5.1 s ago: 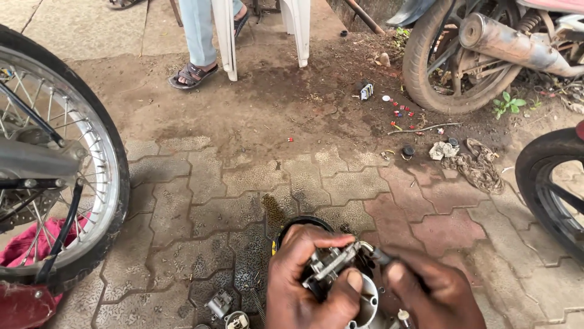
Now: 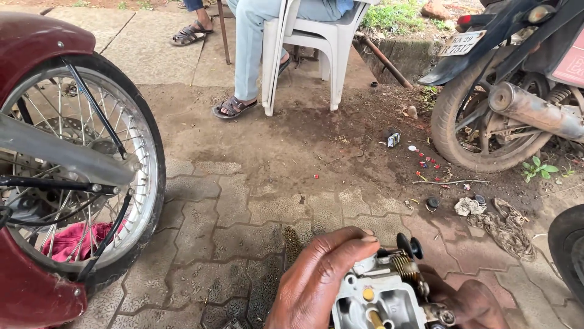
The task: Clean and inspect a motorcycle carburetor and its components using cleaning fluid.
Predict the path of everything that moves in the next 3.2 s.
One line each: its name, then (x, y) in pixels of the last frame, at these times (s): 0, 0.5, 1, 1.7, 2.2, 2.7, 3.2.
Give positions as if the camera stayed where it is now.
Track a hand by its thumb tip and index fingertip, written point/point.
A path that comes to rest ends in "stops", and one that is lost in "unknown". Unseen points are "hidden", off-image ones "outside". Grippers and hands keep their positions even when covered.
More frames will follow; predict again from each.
silver motorcycle carburetor: (381, 294) (372, 293) (378, 297) (377, 293) (363, 293) (349, 288) (349, 288)
left hand: (377, 298)/(370, 241) (376, 297)/(368, 237) (377, 302)/(372, 241) (372, 296)/(370, 245) (352, 280)/(354, 247) (384, 306)/(358, 247) (360, 266)/(348, 236)

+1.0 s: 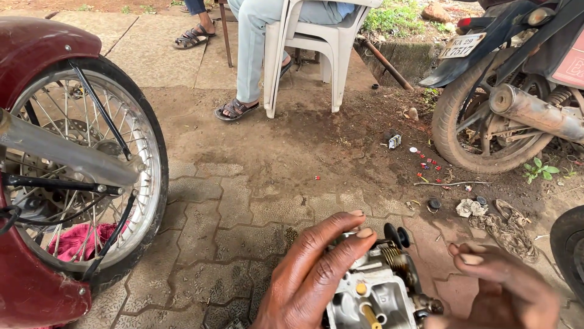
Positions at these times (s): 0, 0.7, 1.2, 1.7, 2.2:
silver motorcycle carburetor: (372, 289) (372, 285) (358, 286) (346, 282) (346, 282)
left hand: (371, 294)/(367, 235) (367, 289)/(365, 239) (347, 273)/(349, 241) (379, 298)/(354, 242) (356, 260)/(345, 231)
right hand: (437, 313)/(455, 274) (406, 296)/(428, 260) (451, 321)/(455, 306) (407, 305)/(397, 313) (390, 282)/(389, 279)

